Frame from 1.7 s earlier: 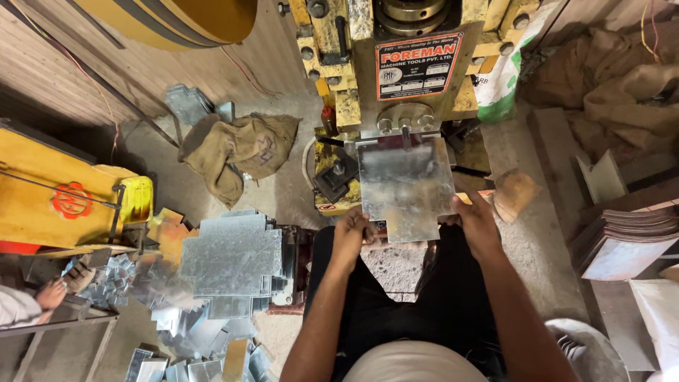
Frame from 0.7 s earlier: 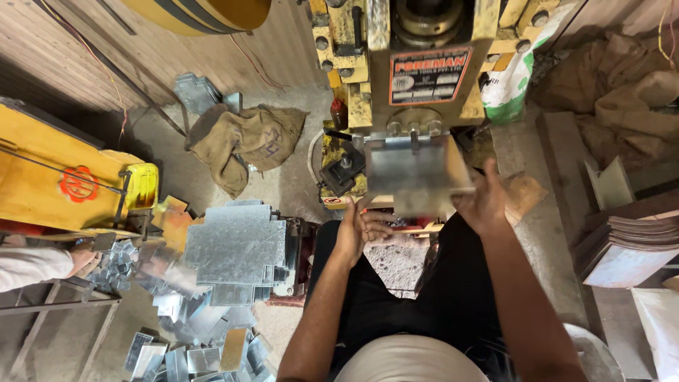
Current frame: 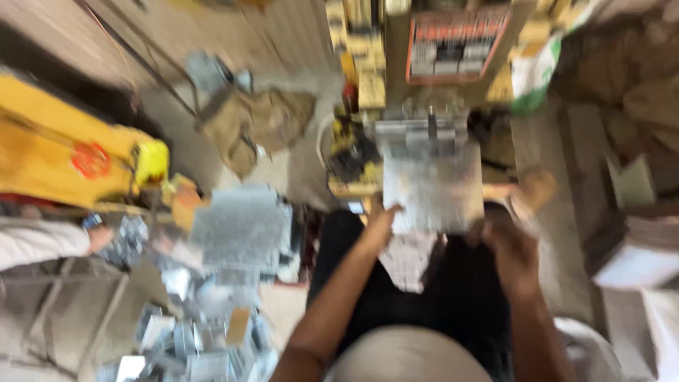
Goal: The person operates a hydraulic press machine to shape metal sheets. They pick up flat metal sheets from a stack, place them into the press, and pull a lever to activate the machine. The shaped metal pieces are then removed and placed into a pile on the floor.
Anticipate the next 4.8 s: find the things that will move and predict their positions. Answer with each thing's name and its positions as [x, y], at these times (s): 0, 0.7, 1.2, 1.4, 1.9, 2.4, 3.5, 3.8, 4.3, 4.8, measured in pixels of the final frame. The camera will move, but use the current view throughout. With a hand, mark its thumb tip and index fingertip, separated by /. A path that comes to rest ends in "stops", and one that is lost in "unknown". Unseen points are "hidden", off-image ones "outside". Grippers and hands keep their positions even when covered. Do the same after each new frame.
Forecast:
notched galvanized metal sheet: [431, 189] [423, 182] [423, 172] [426, 177] [427, 178] [423, 172] [433, 193] [431, 198] [420, 159] [422, 161]
left hand: [402, 207]/[390, 189] [382, 210]/[379, 197] [356, 203]/[390, 223] [361, 203]/[399, 220] [387, 203]/[386, 193] [382, 209]/[383, 192] [409, 212]/[423, 226] [361, 191]/[389, 196] [388, 184]/[380, 170] [392, 181]/[372, 176]
right hand: [487, 226]/[476, 235] [471, 207]/[469, 191] [502, 188]/[473, 188] [487, 177]/[464, 179] [436, 210]/[433, 207] [432, 204]/[425, 210] [488, 211]/[458, 203] [485, 189]/[473, 179] [443, 183]/[467, 151] [444, 184]/[475, 157]

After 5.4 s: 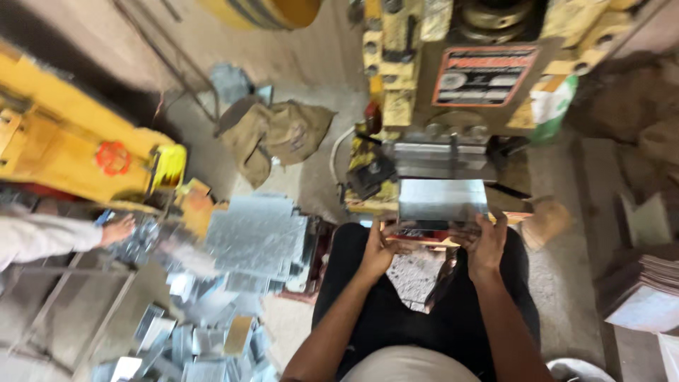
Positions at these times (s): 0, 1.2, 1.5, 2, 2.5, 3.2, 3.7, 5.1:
notched galvanized metal sheet: [256, 237] [241, 246] [255, 217] [440, 212] [445, 195] [444, 180] [437, 205] [430, 188]
left hand: [395, 242]/[384, 214] [219, 263]/[201, 272] [247, 242]/[233, 238] [396, 213]/[390, 204] [397, 207]/[402, 206] [381, 193]/[410, 220] [404, 220]/[400, 213] [383, 203]/[403, 220]
right hand: [481, 215]/[486, 205] [389, 285]/[374, 285] [420, 273]/[408, 269] [484, 248]/[476, 235] [491, 218]/[488, 204] [491, 187]/[483, 180] [485, 246]/[478, 241] [476, 188]/[469, 184]

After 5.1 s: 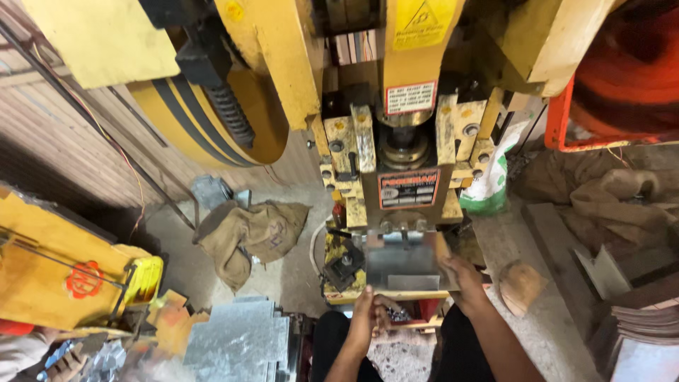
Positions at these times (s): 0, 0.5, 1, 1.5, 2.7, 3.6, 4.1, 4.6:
notched galvanized metal sheet: [407, 264] [408, 263] [413, 264] [415, 262] [416, 261] [417, 250] [424, 294] outside
left hand: [366, 286]/[388, 299] [381, 290]/[373, 275] [394, 318]/[402, 316] [414, 330]/[420, 331] [395, 296]/[377, 269] [392, 271]/[370, 245] [376, 341]/[375, 318] [358, 326]/[357, 316]
right hand: [449, 259]/[442, 255] [427, 298]/[419, 297] [426, 294]/[425, 298] [430, 300]/[426, 301] [434, 289]/[452, 264] [435, 270]/[457, 243] [463, 303]/[458, 287] outside

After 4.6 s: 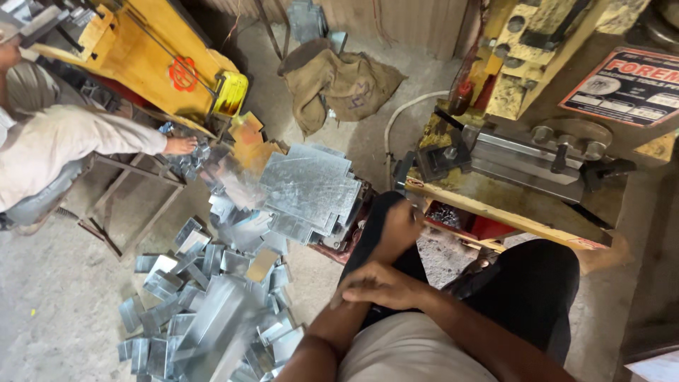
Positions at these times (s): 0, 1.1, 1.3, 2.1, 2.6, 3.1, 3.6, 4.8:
notched galvanized metal sheet: [308, 189] [305, 189] [308, 185] [294, 218] [405, 202] [511, 207] [517, 193] [515, 202]
left hand: [419, 214]/[421, 205] [329, 167]/[318, 149] [333, 164]/[324, 150] [279, 242]/[260, 244] [361, 202]/[358, 194] [455, 213]/[454, 213] [459, 196]/[463, 198] [476, 222]/[476, 200]
right hand: [347, 298]/[335, 302] [450, 252]/[437, 248] [454, 250]/[439, 245] [447, 248]/[437, 248] [470, 255]/[463, 234] [534, 252]/[526, 242] [554, 235]/[553, 221] [494, 286]/[479, 278]

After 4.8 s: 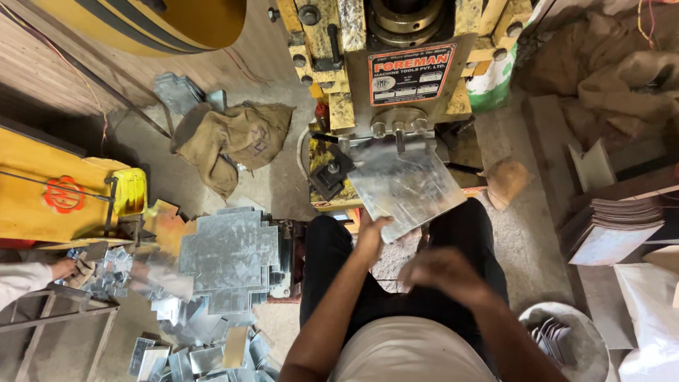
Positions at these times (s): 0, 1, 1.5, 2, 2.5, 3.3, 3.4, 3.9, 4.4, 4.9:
notched galvanized metal sheet: [404, 187] [401, 177] [405, 174] [399, 167] [402, 171] [401, 154] [410, 179] [401, 166] [398, 159] [397, 153]
left hand: [388, 216]/[383, 196] [352, 202]/[367, 203] [350, 197]/[383, 205] [365, 202]/[370, 196] [376, 233]/[388, 225] [399, 169]/[411, 187] [393, 199]/[403, 213] [380, 209]/[357, 181] [367, 189]/[358, 169] [364, 182]/[353, 159]
right hand: [418, 271]/[406, 269] [469, 181]/[450, 186] [456, 165]/[448, 163] [415, 205]/[409, 202] [420, 199]/[415, 206] [461, 189]/[429, 197] [476, 189]/[434, 190] [424, 204]/[464, 173] [426, 181]/[439, 162] [423, 180]/[440, 164]

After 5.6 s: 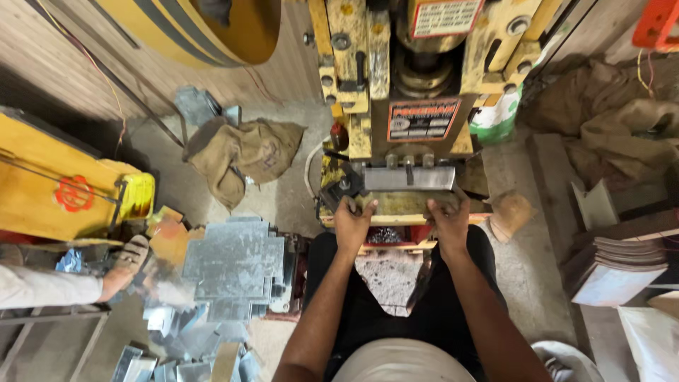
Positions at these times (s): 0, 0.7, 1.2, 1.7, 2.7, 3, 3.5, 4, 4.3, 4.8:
notched galvanized metal sheet: [408, 179] [423, 215] outside hidden hidden hidden hidden hidden hidden hidden
notched galvanized metal sheet: [233, 261] [233, 261] [233, 261] [233, 261] [238, 280] [344, 253] [416, 219] [410, 205] [410, 206] [411, 197]
left hand: [375, 201]/[355, 211] [380, 267]/[378, 248] [367, 265]/[365, 256] [285, 224]/[269, 210] [225, 299]/[205, 290] [306, 261]/[296, 245] [377, 233]/[376, 239] [365, 223]/[372, 225] [351, 215]/[371, 224] [350, 217]/[381, 227]
right hand: [430, 203]/[451, 189] [462, 219]/[461, 213] [315, 318]/[305, 325] [312, 329]/[292, 331] [386, 274]/[372, 274] [404, 279]/[393, 260] [454, 241]/[458, 222] [464, 219]/[454, 212] [483, 211]/[454, 209] [461, 193]/[453, 189]

